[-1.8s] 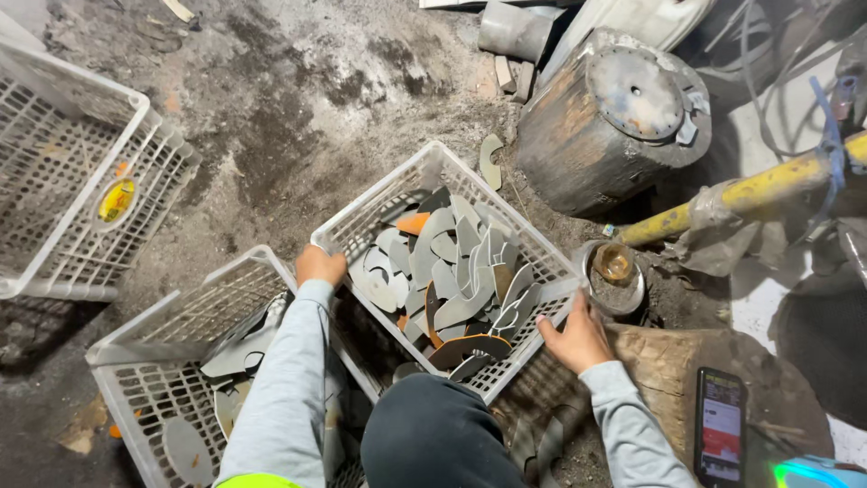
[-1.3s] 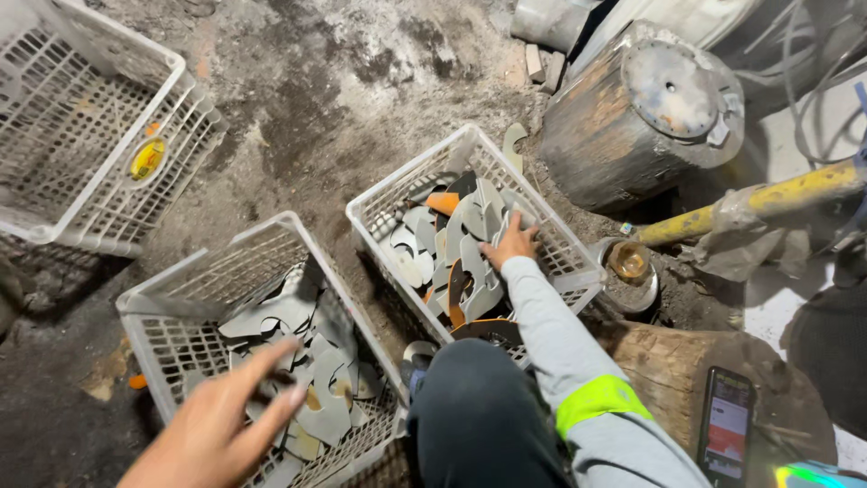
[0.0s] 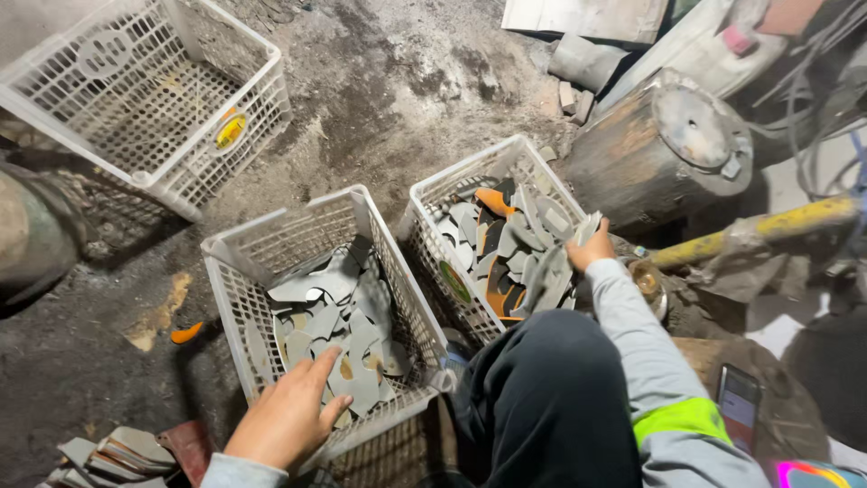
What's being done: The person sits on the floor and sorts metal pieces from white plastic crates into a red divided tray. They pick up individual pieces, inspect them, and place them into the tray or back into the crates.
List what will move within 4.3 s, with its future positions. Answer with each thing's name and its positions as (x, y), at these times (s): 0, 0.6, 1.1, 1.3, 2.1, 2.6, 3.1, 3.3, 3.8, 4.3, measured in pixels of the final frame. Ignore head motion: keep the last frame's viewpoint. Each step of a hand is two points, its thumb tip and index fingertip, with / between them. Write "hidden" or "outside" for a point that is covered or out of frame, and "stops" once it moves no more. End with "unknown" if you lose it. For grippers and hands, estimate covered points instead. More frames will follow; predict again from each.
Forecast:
bunch of flat gray metal pieces: (558, 268) (634, 171) (613, 193) (613, 193) (367, 326) (334, 353) stops
thin stack of curved gray metal pieces: hidden hidden hidden hidden hidden hidden (512, 253) (515, 249) (335, 280) (413, 402)
left hand: (344, 401)/(334, 346) (333, 388)/(313, 343) (335, 368)/(318, 322) (336, 362)/(320, 319) (296, 368)/(276, 332) (324, 377)/(310, 346) (406, 426)/(411, 408) (391, 436)/(399, 418) (328, 283)/(351, 269) (418, 424)/(407, 417)
right hand: (567, 244)/(606, 216) (662, 149)/(679, 143) (640, 173)/(649, 164) (646, 168)/(652, 162) (357, 296)/(364, 258) (546, 227)/(542, 218) (507, 268)/(522, 248) (509, 258)/(531, 238) (380, 366)/(366, 343) (504, 253)/(528, 246)

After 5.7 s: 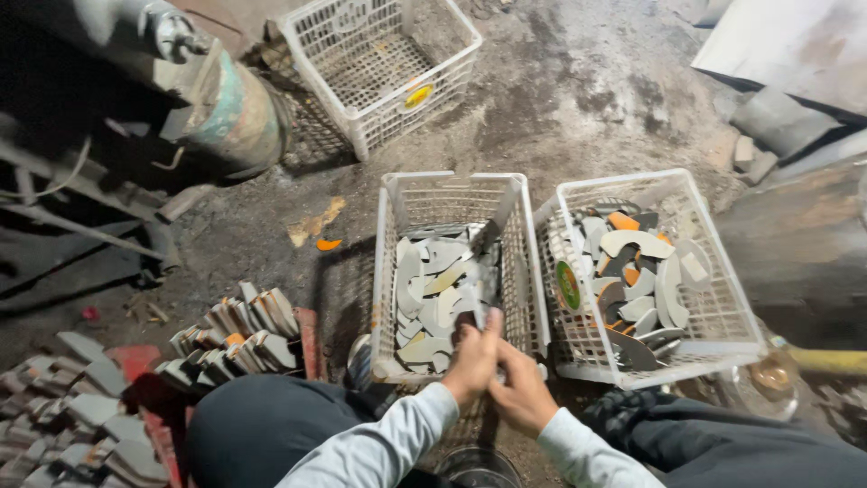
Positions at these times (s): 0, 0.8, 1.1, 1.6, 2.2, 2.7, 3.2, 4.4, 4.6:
red divided tray: (251, 355) (251, 355) (251, 355) (251, 355) (261, 252) (456, 195) (466, 208) (455, 202) (449, 199)
thin stack of curved gray metal pieces: (481, 309) (297, 251) (292, 281) (284, 273) (441, 150) (627, 223) (623, 248) (593, 246) (592, 239)
left hand: (495, 314)/(496, 334) (255, 446)/(268, 444) (239, 435)/(252, 438) (255, 408)/(265, 418) (199, 329)/(197, 348) (349, 194)/(341, 196) (353, 198)/(347, 197) (346, 191)/(334, 184) (344, 195)/(312, 167)
right hand: (488, 372)/(481, 345) (297, 278)/(297, 272) (289, 298)/(288, 297) (292, 293)/(290, 295) (428, 186)/(419, 186) (597, 251)/(592, 241) (603, 275)/(595, 268) (573, 261)/(575, 247) (577, 263)/(574, 246)

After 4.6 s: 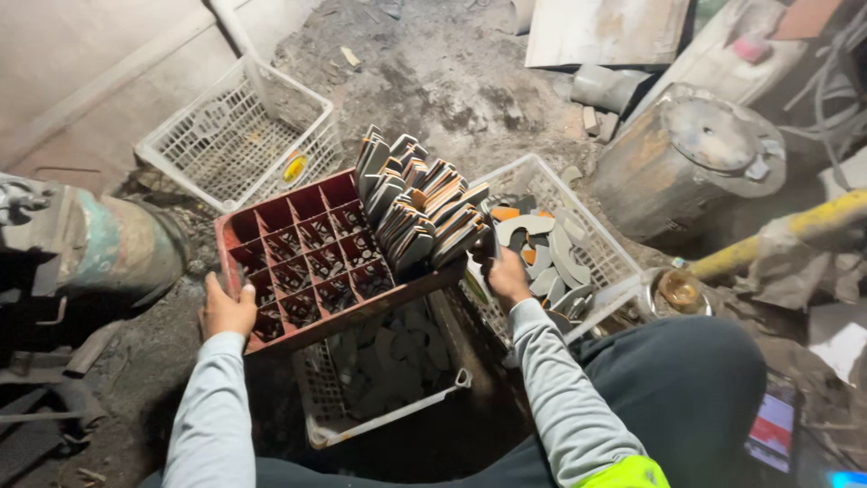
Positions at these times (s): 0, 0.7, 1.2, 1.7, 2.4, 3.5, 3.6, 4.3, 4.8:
thin stack of curved gray metal pieces: (490, 236) (441, 303) (467, 381) (476, 368) (467, 352) (440, 331) (451, 329) (429, 310) (432, 313)
curved brown and orange metal piece: (550, 312) (550, 312) (550, 312) hidden hidden (469, 305) (459, 306) (433, 311) (435, 314)
left hand: (252, 283)/(213, 269) (421, 297)/(416, 268) (470, 340)/(477, 325) (477, 333)/(481, 325) (464, 311)/(469, 307) (419, 287)/(428, 272) (422, 285)/(427, 270) (405, 278)/(411, 263) (419, 284)/(423, 265)
right hand: (486, 261)/(479, 248) (462, 332)/(459, 330) (580, 243)/(572, 242) (520, 298)/(519, 273) (551, 337)/(553, 324) (482, 320)/(473, 291) (472, 328)/(460, 304) (451, 351)/(439, 311) (444, 368)/(434, 306)

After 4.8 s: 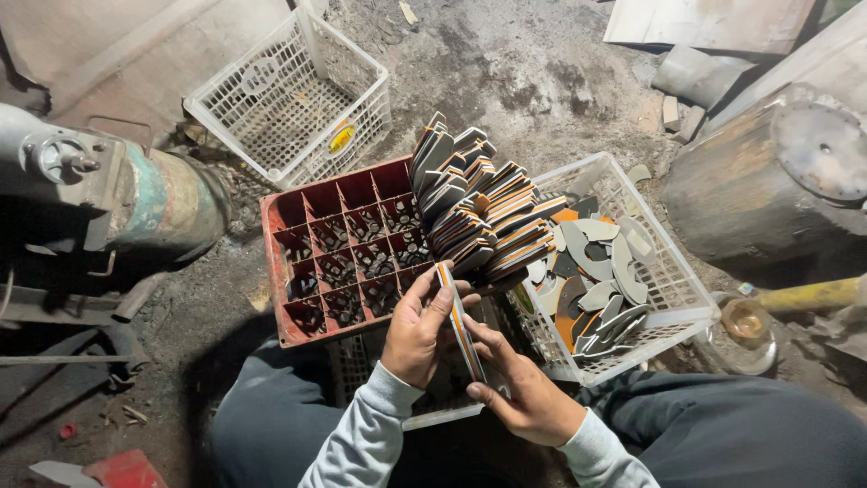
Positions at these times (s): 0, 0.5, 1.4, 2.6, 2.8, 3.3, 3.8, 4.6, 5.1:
thin stack of curved gray metal pieces: (461, 325) (441, 323) (473, 251) (473, 260) stops
curved brown and orange metal piece: (463, 325) (435, 323) hidden hidden hidden hidden hidden hidden hidden
curved dark gray metal pieces: hidden hidden hidden hidden hidden (521, 414) (480, 316) (499, 332) (488, 332)
left hand: (446, 288)/(450, 264) (443, 318)/(421, 280) (463, 279)/(485, 232) (479, 320)/(482, 276) (479, 322)/(483, 286) (540, 369)/(564, 352) (488, 319)/(475, 290) (471, 311)/(484, 294) (485, 317)/(478, 278)
right hand: (469, 387)/(462, 318) (463, 388)/(445, 335) (555, 309)/(572, 273) (565, 310)/(602, 303) (600, 292)/(616, 285) (565, 411)/(552, 381) (496, 372)/(500, 341) (513, 341)/(515, 319) (507, 366)/(495, 327)

